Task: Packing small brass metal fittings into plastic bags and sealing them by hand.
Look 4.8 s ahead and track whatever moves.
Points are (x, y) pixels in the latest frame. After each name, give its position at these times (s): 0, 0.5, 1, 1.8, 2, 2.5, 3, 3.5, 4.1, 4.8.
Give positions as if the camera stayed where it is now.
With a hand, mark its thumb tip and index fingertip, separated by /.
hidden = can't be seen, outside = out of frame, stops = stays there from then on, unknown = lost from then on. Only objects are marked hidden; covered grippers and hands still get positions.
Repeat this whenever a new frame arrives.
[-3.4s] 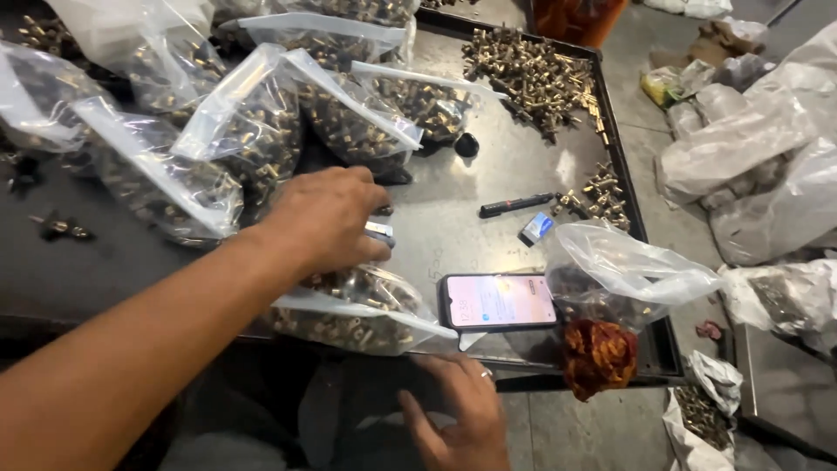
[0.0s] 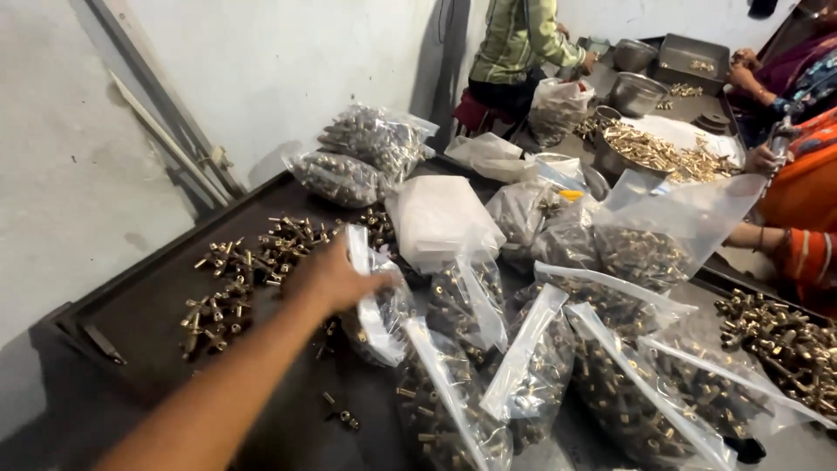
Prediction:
clear bag of brass fittings: (375, 301) (399, 287) (351, 302) (137, 289) stops
clear bag of brass fittings: (447, 403) (447, 403) (447, 403) (447, 403) (447, 403) (447, 403) (449, 429) outside outside (211, 394)
pile of loose brass fittings: (255, 275) (255, 275) (255, 275) (271, 286) (279, 284) (337, 362) (341, 330) (369, 360) (404, 364) (404, 363)
left hand: (397, 268)/(342, 229) (426, 296)/(370, 246) (357, 283)/(318, 234) (278, 276)/(246, 241) (275, 291)/(250, 263) (355, 374)/(335, 319) (292, 280)/(263, 244) (304, 378)/(269, 333) (464, 459)/(449, 403) (301, 343)/(263, 297)

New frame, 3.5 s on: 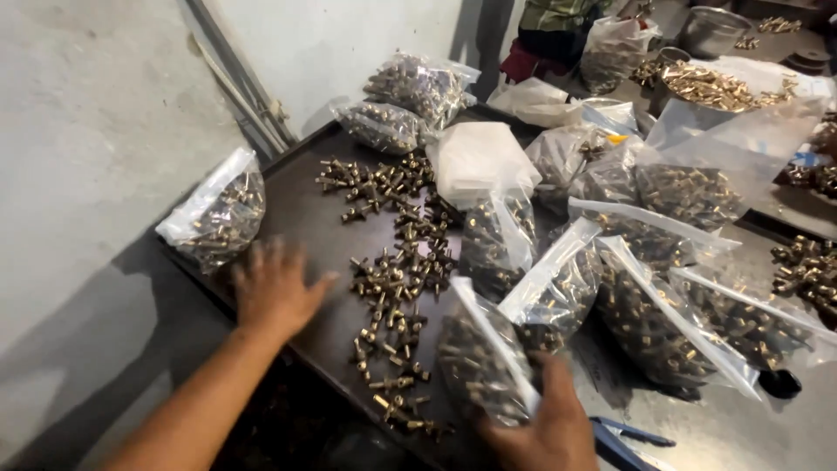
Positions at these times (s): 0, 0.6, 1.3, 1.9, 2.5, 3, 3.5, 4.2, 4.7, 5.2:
clear bag of brass fittings: (487, 357) (568, 407) (268, 263) (271, 226) stops
clear bag of brass fittings: (498, 241) (498, 241) (498, 241) (498, 241) (498, 241) (498, 241) (498, 241) (498, 241) (478, 223) (486, 222)
pile of loose brass fittings: (396, 268) (424, 266) (420, 256) (425, 233) (425, 268) (406, 248) (395, 254) (399, 286) (409, 301) (427, 290)
stack of empty plastic bags: (481, 161) (481, 161) (481, 161) (481, 161) (481, 161) (481, 161) (481, 161) (481, 161) (481, 161) (479, 138)
left hand: (341, 278)/(312, 242) (474, 343)/(462, 297) (333, 233)/(303, 197) (385, 192)/(374, 166) (434, 177)/(438, 155) (406, 176)/(397, 161) (393, 194)/(390, 175) (424, 179)/(417, 158) (435, 229)/(439, 204) (450, 134)/(451, 134)
right hand: (481, 411)/(532, 350) (600, 466)/(594, 410) (310, 395)/(337, 317) (389, 402)/(398, 381) (330, 339)/(330, 301) (370, 253)/(387, 205) (385, 261)/(387, 207) (423, 293)/(424, 252) (482, 229)/(500, 198) (495, 234)/(510, 219)

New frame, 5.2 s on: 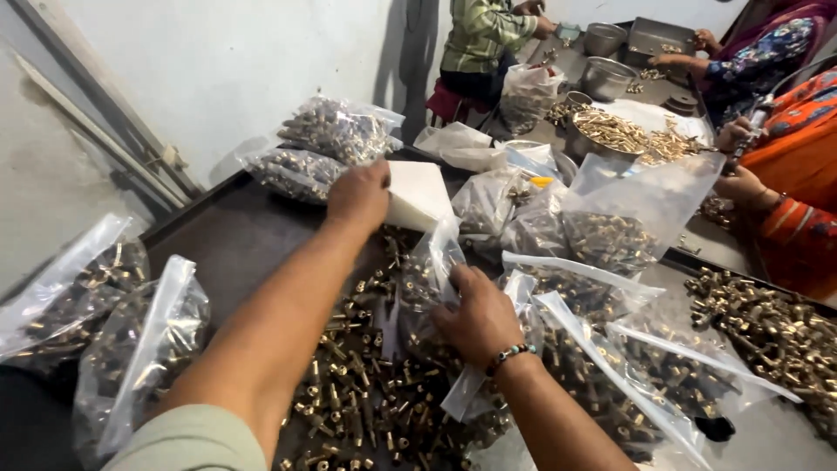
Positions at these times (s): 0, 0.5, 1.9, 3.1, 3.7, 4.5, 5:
clear bag of brass fittings: (429, 290) (437, 279) (415, 290) (325, 254) stops
pile of loose brass fittings: (366, 386) (371, 365) (371, 434) (358, 397) (363, 385) outside outside
left hand: (382, 190)/(383, 190) (389, 234)/(398, 209) (375, 369)/(377, 337) (319, 435)/(294, 353) (314, 419)/(298, 364) (344, 402)/(316, 323) (523, 410)/(462, 321)
right hand: (440, 308)/(454, 288) (455, 291)/(467, 279) (418, 346)/(436, 264) (428, 256)/(418, 247) (422, 239)/(420, 213) (435, 429)/(430, 372) outside

